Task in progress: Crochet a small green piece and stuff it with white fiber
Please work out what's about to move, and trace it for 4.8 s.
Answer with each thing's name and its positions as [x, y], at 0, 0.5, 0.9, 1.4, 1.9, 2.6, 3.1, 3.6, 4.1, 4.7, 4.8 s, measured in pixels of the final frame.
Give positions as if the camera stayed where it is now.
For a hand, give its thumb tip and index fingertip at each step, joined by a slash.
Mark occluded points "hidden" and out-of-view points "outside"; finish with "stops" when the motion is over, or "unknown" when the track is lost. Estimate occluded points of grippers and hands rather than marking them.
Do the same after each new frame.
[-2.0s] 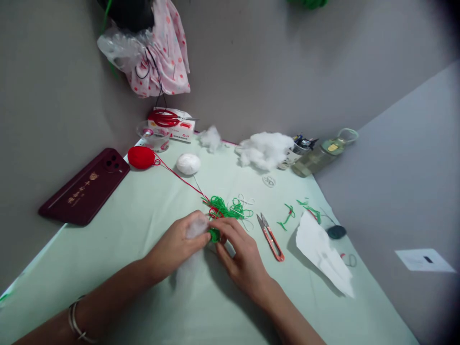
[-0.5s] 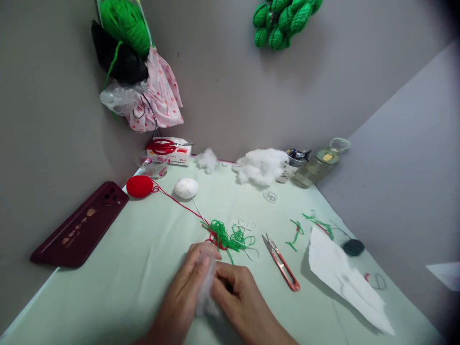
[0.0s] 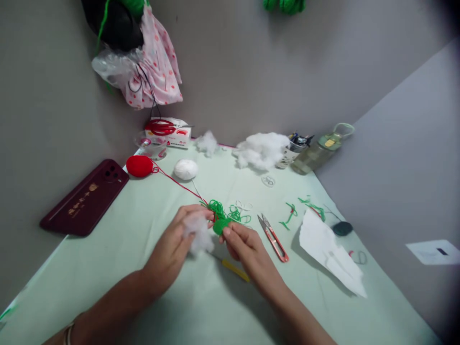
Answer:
small green crocheted piece: [221, 226] [198, 261] [228, 231] hidden hidden hidden [218, 240] [208, 234] [213, 236] [209, 238] [209, 237]
wad of white fiber stuffing: [199, 233] [201, 232] [203, 231] [213, 249] [211, 253] [206, 249] [204, 263] [202, 258] [206, 260] [201, 265] [202, 263]
right hand: [222, 227]/[222, 248] [196, 261]/[215, 281] [227, 229]/[230, 249] [226, 248]/[224, 256] [222, 248]/[224, 261] [218, 243]/[224, 260] [223, 252]/[225, 263] [222, 254]/[227, 266] [213, 245]/[219, 259] [217, 254]/[219, 269] [213, 252]/[220, 268]

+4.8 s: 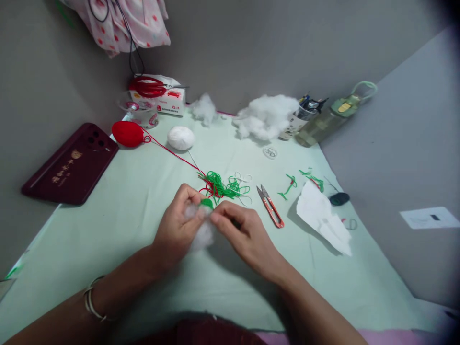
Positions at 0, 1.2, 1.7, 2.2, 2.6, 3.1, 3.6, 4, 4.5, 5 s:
small green crocheted piece: [206, 204] [219, 200] [206, 208] [215, 203] [203, 208] [217, 205] [211, 206] [210, 204] [208, 203] [213, 203]
wad of white fiber stuffing: [199, 228] [208, 227] [198, 230] [207, 225] [198, 231] [213, 230] [202, 222] [211, 221] [205, 218] [207, 222]
left hand: [208, 209]/[195, 208] [219, 211]/[210, 204] [205, 211]/[195, 210] [216, 206]/[206, 206] [207, 208]/[195, 205] [221, 217]/[211, 210] [213, 217]/[201, 210] [217, 215]/[203, 209] [213, 208]/[198, 205] [214, 210]/[204, 206]
right hand: [210, 217]/[217, 232] [224, 210]/[232, 222] [208, 227]/[222, 236] [219, 211]/[230, 221] [212, 230]/[214, 235] [219, 206]/[228, 222] [212, 225]/[218, 231] [219, 212]/[222, 223] [225, 210]/[231, 222] [213, 212]/[224, 225]

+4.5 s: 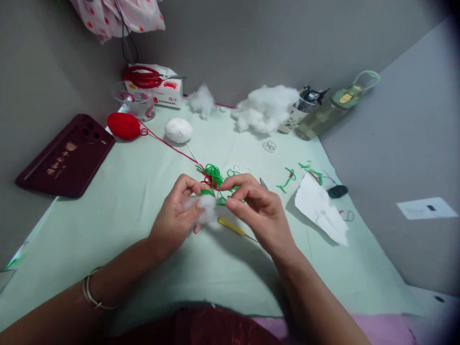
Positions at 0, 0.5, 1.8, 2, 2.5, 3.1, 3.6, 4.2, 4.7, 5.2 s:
small green crocheted piece: [207, 194] [212, 195] [210, 198] [216, 194] [208, 199] [206, 201] [213, 198] [212, 201] [218, 193] [210, 198]
wad of white fiber stuffing: [203, 209] [206, 213] [203, 216] [206, 212] [201, 221] [199, 215] [201, 219] [204, 220] [210, 212] [204, 215]
left hand: [211, 199]/[197, 197] [213, 201]/[203, 198] [213, 201]/[200, 199] [212, 193]/[206, 198] [208, 202]/[198, 200] [210, 205]/[198, 200] [215, 192]/[202, 203] [215, 205]/[202, 202] [214, 196]/[207, 199] [211, 204]/[198, 203]
right hand: [223, 200]/[230, 212] [212, 204]/[223, 216] [212, 210]/[220, 220] [220, 203]/[229, 211] [212, 216]/[220, 223] [210, 219]/[219, 225] [214, 206]/[227, 218] [218, 215]/[225, 221] [223, 201]/[234, 212] [213, 208]/[224, 220]

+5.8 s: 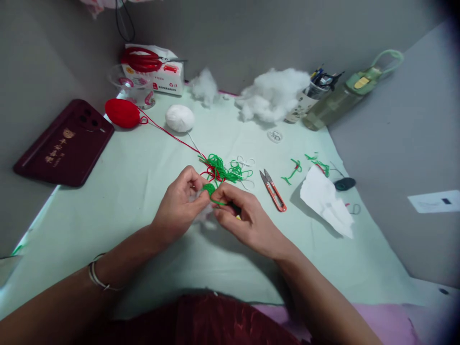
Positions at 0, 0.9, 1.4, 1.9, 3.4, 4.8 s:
wad of white fiber stuffing: [204, 210] [203, 206] [207, 206] [203, 204] [204, 199] [202, 195]
left hand: [214, 194]/[198, 191] [216, 195]/[203, 190] [218, 196]/[201, 193] [216, 191]/[199, 187] [219, 191]/[205, 183] [213, 187]/[212, 180]
right hand: [220, 209]/[225, 212] [219, 207]/[228, 214] [212, 193]/[226, 207] [215, 199]/[220, 209] [222, 194]/[231, 202] [215, 195]/[222, 207]

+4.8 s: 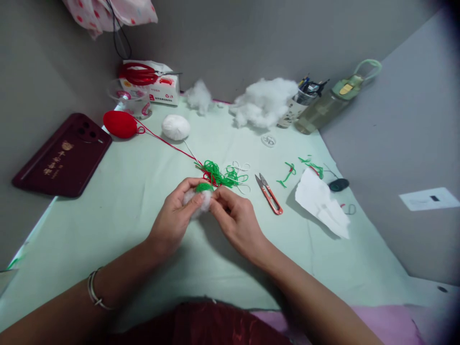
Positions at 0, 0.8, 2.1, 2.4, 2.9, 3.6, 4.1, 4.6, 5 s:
wad of white fiber stuffing: [198, 200] [197, 203] [192, 197] [197, 201] [198, 201] [198, 199] [191, 197] [197, 198] [189, 194]
left hand: [208, 192]/[207, 185] [209, 193]/[211, 187] [206, 194]/[200, 190] [211, 196]/[208, 188] [212, 193]/[204, 190] [212, 194]/[206, 187] [202, 194]/[196, 192] [213, 194]/[202, 191] [204, 194]/[195, 190]
right hand: [210, 200]/[218, 212] [210, 200]/[215, 214] [204, 203]/[209, 215] [204, 191]/[217, 213] [209, 194]/[214, 214] [209, 195]/[221, 211] [201, 210]/[208, 218] [212, 195]/[218, 207] [202, 207]/[204, 217]

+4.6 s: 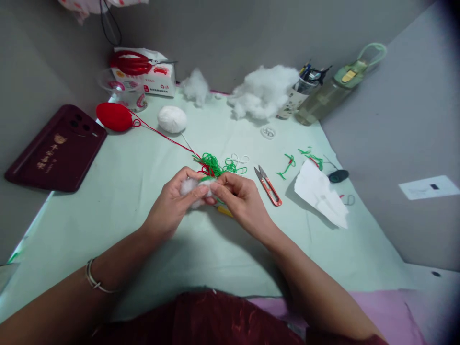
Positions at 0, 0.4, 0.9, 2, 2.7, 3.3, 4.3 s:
wad of white fiber stuffing: [195, 190] [187, 187] [189, 192] [198, 192] [192, 188] [195, 192] [194, 195]
right hand: [210, 186]/[216, 199] [201, 199]/[202, 209] [210, 187]/[217, 183] [206, 181]/[223, 196] [206, 191]/[210, 205] [210, 191]/[216, 203] [209, 194]/[212, 204]

